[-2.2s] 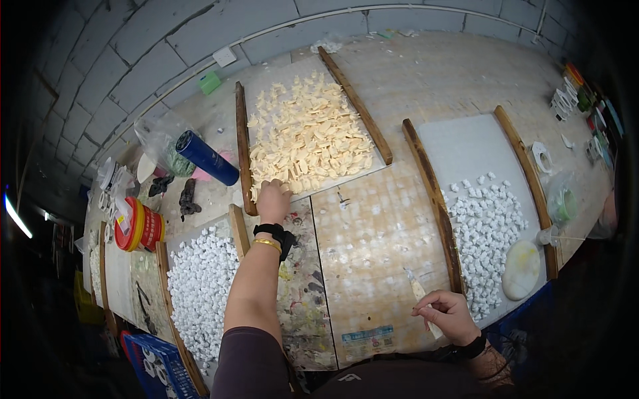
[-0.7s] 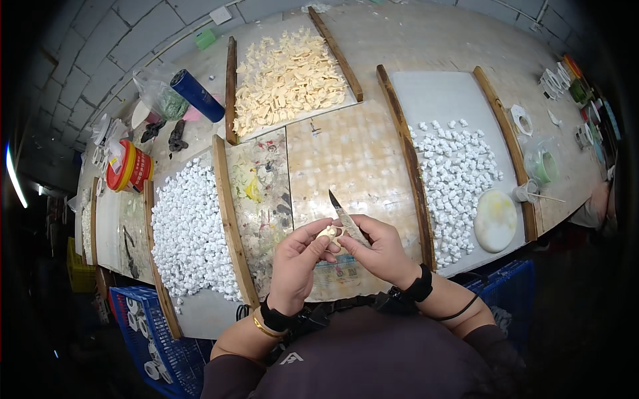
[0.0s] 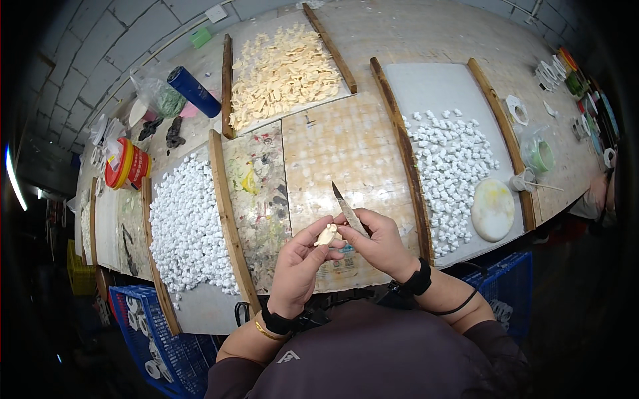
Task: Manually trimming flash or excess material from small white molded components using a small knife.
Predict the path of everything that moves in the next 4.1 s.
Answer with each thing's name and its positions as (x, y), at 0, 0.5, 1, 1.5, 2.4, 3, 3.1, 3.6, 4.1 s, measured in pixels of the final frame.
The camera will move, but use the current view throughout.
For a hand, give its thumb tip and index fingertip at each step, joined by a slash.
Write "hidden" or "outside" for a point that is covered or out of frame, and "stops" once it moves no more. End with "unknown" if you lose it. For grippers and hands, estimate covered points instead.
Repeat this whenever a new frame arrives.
small knife with pale wrapped handle: (351, 215) (365, 237) (364, 218) (359, 213) (356, 235) (355, 236) (353, 238) (352, 239) (365, 268)
left hand: (328, 247)/(330, 220) (320, 239)/(317, 216) (324, 237)/(323, 216) (339, 244)/(334, 215) (340, 249)/(329, 216) (342, 252)/(331, 218) (341, 252)/(331, 218) (332, 245)/(326, 216) (334, 245)/(335, 219)
right hand: (343, 229)/(339, 220) (365, 244)/(355, 227) (344, 231)/(343, 222) (341, 230)/(343, 230) (362, 242)/(352, 225) (362, 244)/(350, 226) (362, 244)/(351, 227) (358, 247)/(353, 237) (346, 252)/(345, 265)

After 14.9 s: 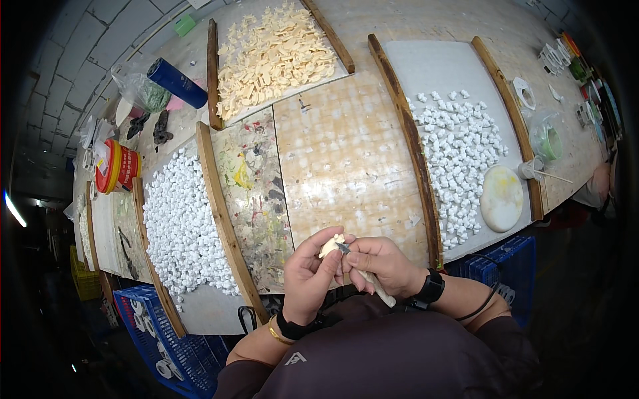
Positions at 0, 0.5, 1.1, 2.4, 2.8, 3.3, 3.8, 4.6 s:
small knife with pale wrapped handle: (366, 274) (367, 274) (365, 275) (362, 274) (356, 267) (353, 261) (363, 268) (364, 266)
right hand: (350, 254)/(345, 269) (348, 255)/(346, 271) (345, 256)/(344, 271) (345, 257)/(342, 268) (343, 255)/(340, 265) (341, 252)/(337, 257) (348, 243)/(339, 259) (353, 239)/(347, 260)

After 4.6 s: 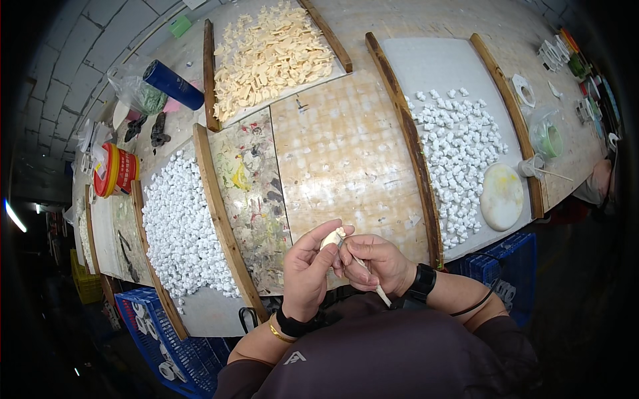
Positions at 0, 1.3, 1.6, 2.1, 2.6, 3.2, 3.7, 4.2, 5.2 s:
small cream molded figurine: (332, 238) (326, 239) (326, 238) (324, 238) (321, 234) (320, 232) (316, 234) (314, 233) (322, 228)
small knife with pale wrapped handle: (364, 268) (365, 272) (364, 271) (355, 258) (370, 267) (369, 267) (355, 248) (352, 244) (348, 235)
left hand: (335, 245)/(336, 221) (333, 246)/(330, 221) (333, 245)/(330, 222) (330, 242)/(327, 221) (327, 245)/(321, 214) (321, 243)/(317, 213) (320, 241)/(317, 216) (316, 238)/(315, 217) (324, 242)/(318, 215)
right hand: (353, 241)/(347, 263) (342, 252)/(340, 267) (342, 252)/(341, 267) (341, 249)/(340, 259) (351, 246)/(349, 257) (351, 246)/(344, 259) (351, 243)/(338, 250) (349, 247)/(347, 254) (344, 240)/(350, 234)

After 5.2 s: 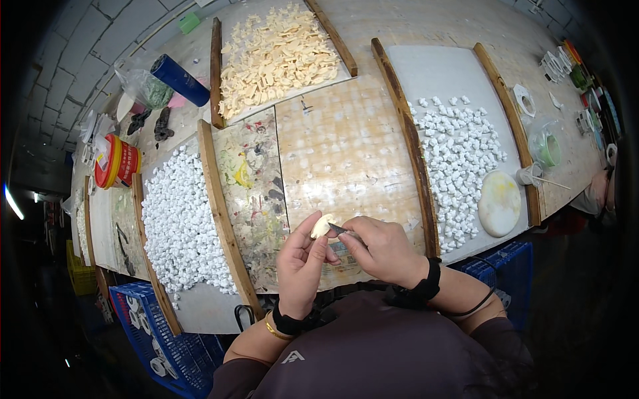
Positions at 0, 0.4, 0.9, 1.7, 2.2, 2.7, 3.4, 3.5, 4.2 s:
small cream molded figurine: (323, 226) (328, 227) (328, 229) (325, 231) (323, 234) (322, 232) (324, 235) (324, 234) (320, 268)
small knife with pale wrapped handle: (348, 233) (349, 230) (347, 233) (356, 232) (357, 234) (355, 236) (355, 235) (355, 235) (346, 264)
left hand: (325, 240)/(319, 213) (333, 242)/(324, 215) (332, 242)/(327, 218) (321, 239)/(323, 217) (328, 243)/(325, 223) (326, 241)/(320, 221) (327, 245)/(320, 227) (324, 244)/(320, 227) (327, 282)/(323, 249)
right hand: (344, 239)/(350, 233) (348, 236)/(352, 229) (344, 238)/(351, 234) (356, 237)/(356, 229) (358, 239)/(357, 228) (356, 243)/(356, 230) (354, 243)/(353, 231) (354, 244)/(353, 231) (352, 269)/(352, 262)

